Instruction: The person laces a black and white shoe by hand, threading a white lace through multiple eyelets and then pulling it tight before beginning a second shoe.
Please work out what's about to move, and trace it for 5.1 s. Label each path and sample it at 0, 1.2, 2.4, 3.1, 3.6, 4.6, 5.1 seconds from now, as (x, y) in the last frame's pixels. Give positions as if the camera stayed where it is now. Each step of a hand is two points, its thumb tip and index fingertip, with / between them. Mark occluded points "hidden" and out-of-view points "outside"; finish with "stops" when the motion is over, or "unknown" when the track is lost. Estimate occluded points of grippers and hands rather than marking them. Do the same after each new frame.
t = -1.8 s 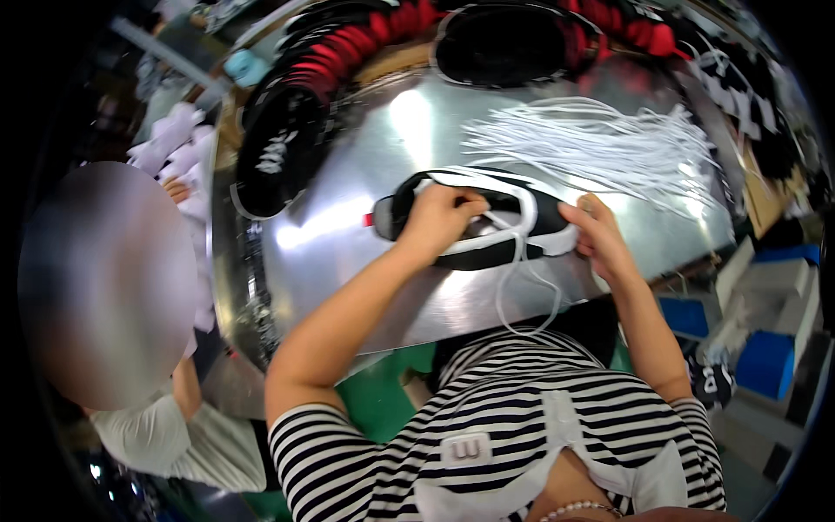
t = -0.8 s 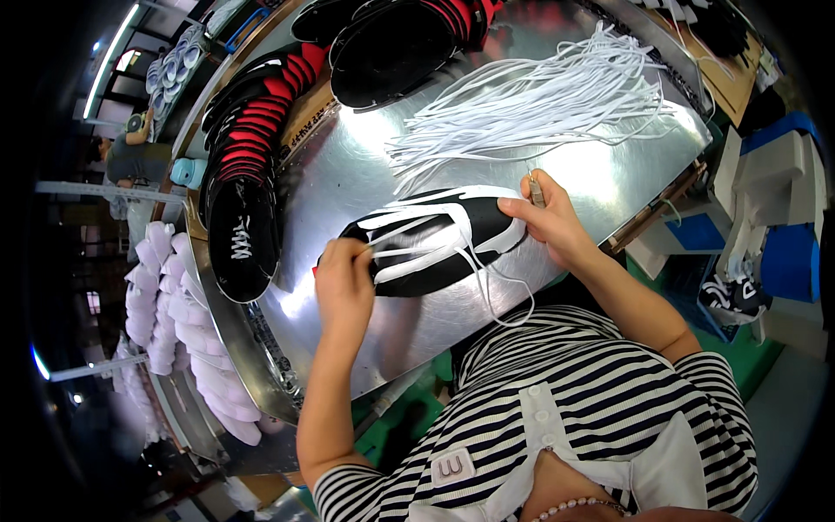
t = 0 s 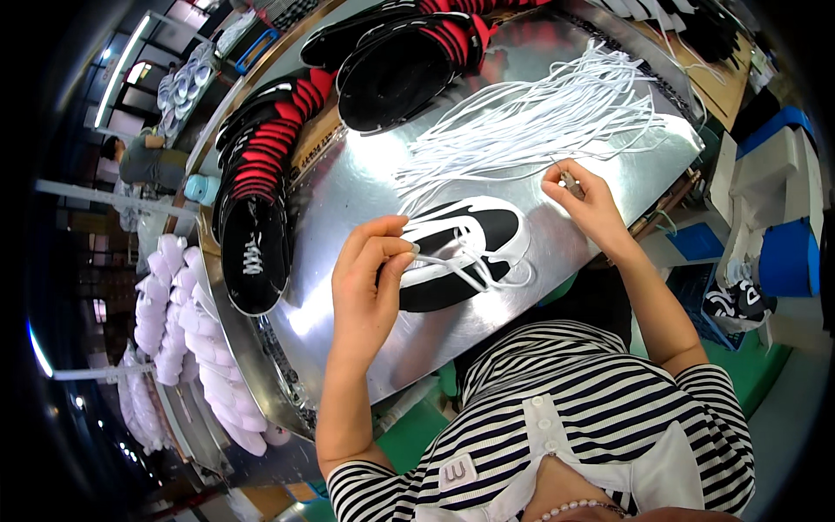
black and white shoe upper: (444, 254) (441, 264) (459, 272) (455, 266) (463, 262) (456, 271) (463, 279)
white shoelace: (459, 262) (456, 243) (486, 264) (488, 259) (484, 251) (465, 254) (475, 284)
small lacing awl: (570, 184) (476, 242) hidden (476, 196) (492, 278) stops
left hand: (417, 263)/(417, 261) (451, 247)/(452, 254) (462, 257)/(457, 244) (463, 297)/(459, 294) (467, 282)/(447, 274) (475, 299)/(474, 284) (472, 319)/(475, 309)
right hand: (539, 194)/(542, 193) (467, 251)/(471, 231) (470, 225)/(468, 213) (480, 206)/(479, 193) (497, 286)/(498, 268) (479, 283)/(484, 271) (489, 293)/(480, 284)

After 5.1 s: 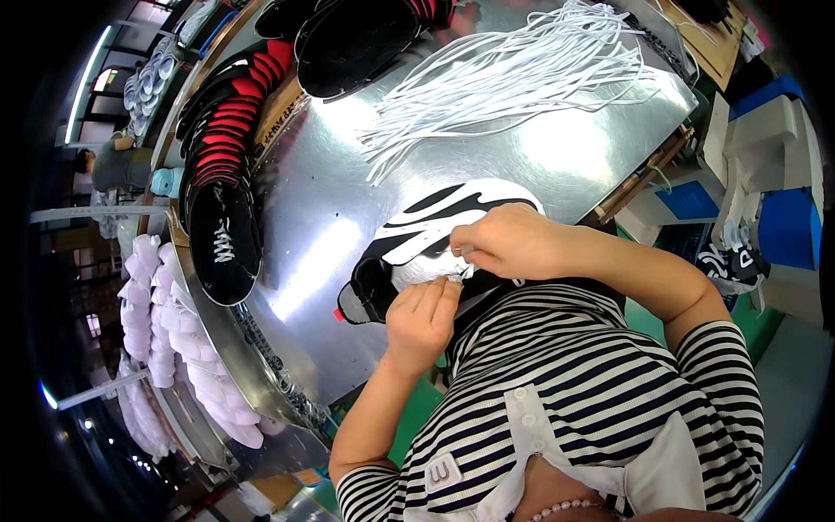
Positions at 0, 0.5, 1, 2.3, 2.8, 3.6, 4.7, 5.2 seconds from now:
black and white shoe upper: (437, 251) (452, 249) (439, 262) (450, 252) (448, 251) (447, 234) (449, 221) (443, 226)
white shoelace: (450, 254) (479, 234) (474, 259) (479, 253) (472, 247) (461, 224) (474, 205) (471, 216)
small lacing awl: (466, 249) (524, 78) (462, 219) (468, 234) (482, 226) hidden (507, 226) (544, 250)
left hand: (451, 293)/(453, 283) (462, 300)/(465, 287) (449, 248)/(416, 230) (457, 243)/(418, 229) (453, 242)/(415, 231) (440, 241)/(418, 214) (467, 241)/(457, 225) (464, 235)/(446, 226)
right hand: (467, 264)/(457, 254) (481, 119)/(463, 89) (448, 235)/(442, 227) (485, 243)/(467, 229) (483, 237)/(466, 215) (473, 217)/(456, 191) (511, 234)/(511, 223) (526, 262)/(523, 252)

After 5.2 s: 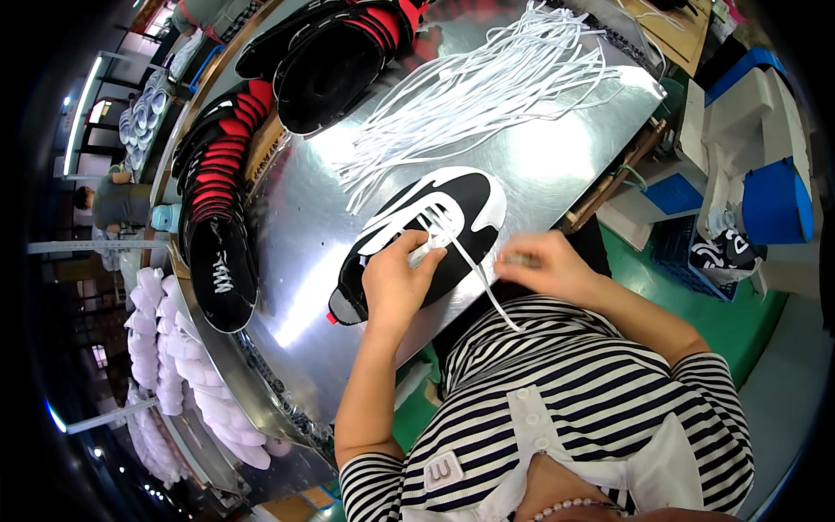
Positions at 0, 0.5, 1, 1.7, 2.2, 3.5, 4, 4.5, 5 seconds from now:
black and white shoe upper: (420, 244) (419, 215) (415, 237) (415, 236) (414, 238) (418, 236) (423, 236) (424, 245) (427, 253)
white shoelace: (446, 232) (449, 239) (438, 211) (433, 209) (434, 215) (441, 206) (438, 205) (433, 222) (431, 232)
small lacing awl: (518, 260) (494, 294) (458, 177) (460, 204) (454, 200) (480, 198) (467, 234) hidden hidden
left hand: (440, 251)/(423, 244) (433, 247)/(423, 234) (443, 250)/(427, 236) (442, 243)/(426, 237) (433, 245)/(431, 236) (450, 230)/(432, 237) (441, 224)/(425, 240) (443, 260)/(435, 249) (451, 268)/(444, 251)
right hand: (501, 272)/(498, 263) (478, 317)/(476, 315) (440, 185)/(441, 180) (441, 220)/(438, 192) (447, 213)/(434, 188) (465, 207)/(462, 191) (472, 239)/(477, 230) (454, 243)/(460, 230) (459, 249)/(464, 234)

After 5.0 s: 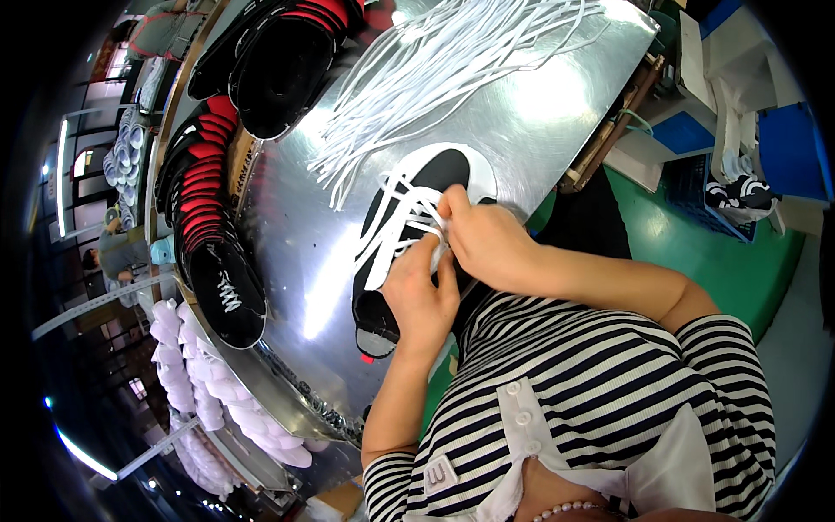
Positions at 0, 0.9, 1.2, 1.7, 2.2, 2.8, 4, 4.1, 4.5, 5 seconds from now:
black and white shoe upper: (417, 241) (415, 254) (416, 254) (420, 254) (410, 262) (410, 260) (417, 253) stops
white shoelace: (417, 218) (430, 253) (433, 245) (439, 236) (430, 245) (433, 250) (427, 237) stops
small lacing awl: hidden (437, 230) (413, 204) (447, 177) (406, 212) (425, 221) (442, 195) (449, 177) (440, 207) (444, 207)
left hand: (446, 253)/(435, 237) (444, 269)/(439, 268) (449, 268)/(445, 266) (443, 266)/(410, 238) (405, 241)/(378, 233) (412, 245)/(383, 233) (396, 250)/(374, 231) (408, 244)/(384, 226) (409, 240)/(376, 223) (412, 241)/(376, 218)
right hand: (451, 231)/(454, 213) (456, 244)/(444, 229) (416, 221)/(405, 213) (432, 213)/(421, 203) (405, 234)/(400, 223) (429, 231)/(430, 221) (450, 211)/(445, 193) (436, 197)/(435, 182) (441, 216)/(438, 204) (445, 218)/(439, 207)

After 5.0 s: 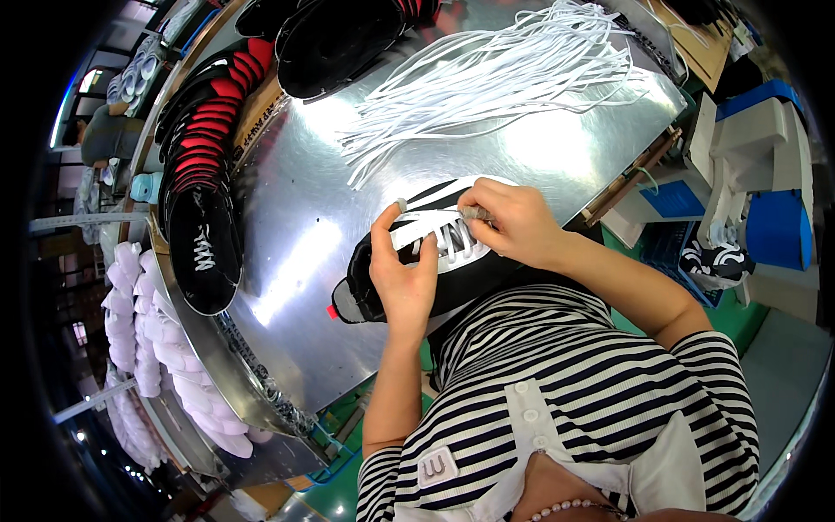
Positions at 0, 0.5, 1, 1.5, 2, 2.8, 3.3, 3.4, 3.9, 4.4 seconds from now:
black and white shoe upper: (431, 251) (428, 250) (442, 235) (471, 263) (469, 275) (476, 273) (515, 238) (509, 228) (436, 208) (431, 212)
white shoelace: (453, 239) (437, 239) (438, 233) (466, 292) (482, 303) (490, 297) (536, 238) (527, 223) (451, 197) (436, 198)
small lacing awl: (474, 213) (458, 242) (453, 348) hidden hidden hidden hidden hidden (476, 225) (474, 206)
left hand: (432, 238)/(401, 207) (436, 240)/(413, 201) (406, 210)/(404, 194) (415, 264)/(426, 241) (446, 274)/(449, 253) (461, 276)/(460, 250) (477, 293)/(447, 242) (472, 282)/(442, 237) (437, 247)/(422, 223) (446, 238)/(428, 224)
right hand: (471, 223)/(469, 212) (468, 238)/(445, 233) (443, 353)/(433, 352) (517, 214)/(495, 214) unknown

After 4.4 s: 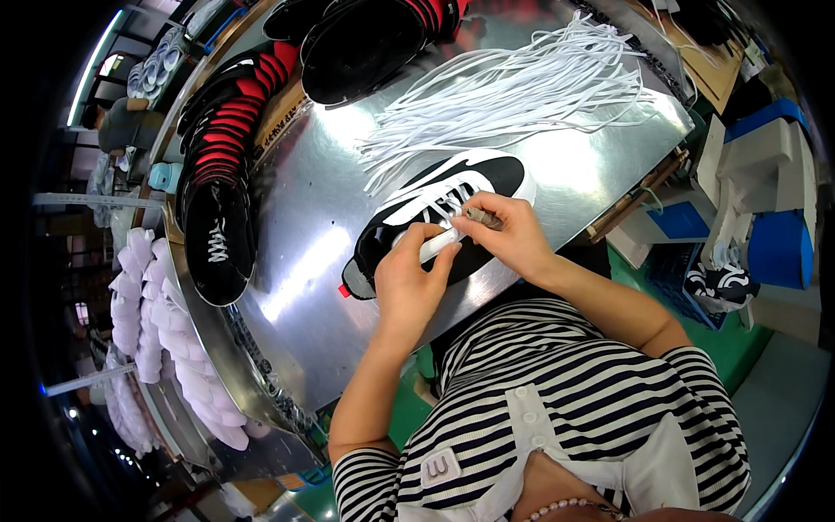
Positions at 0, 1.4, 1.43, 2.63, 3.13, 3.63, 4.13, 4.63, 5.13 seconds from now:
black and white shoe upper: (441, 222) (463, 240) (460, 240) (477, 233) (469, 237) (471, 231) (419, 255) (213, 286) (210, 246)
white shoelace: (446, 209) (481, 233) (480, 234) (487, 220) (480, 227) (482, 237) (442, 248) (223, 294) (215, 255)
small lacing awl: (481, 218) (499, 173) (500, 174) (498, 183) (519, 184) (541, 185) (497, 219) (490, 211) (479, 11)
left hand: (454, 248)/(437, 234) (453, 297)/(431, 299) (453, 297)/(431, 299) (483, 241)/(474, 242) (471, 256)/(467, 245) (455, 265)/(446, 252) (392, 284)/(379, 264) (247, 257)/(234, 241) (357, 150)/(338, 126)
right hand: (456, 227)/(458, 219) (500, 181)/(497, 169) (499, 182)/(497, 170) (494, 189)/(498, 177) (490, 193)/(495, 180) (518, 191)/(525, 171) (477, 237)/(491, 218) (472, 217)/(477, 211) (459, 16)/(479, 9)

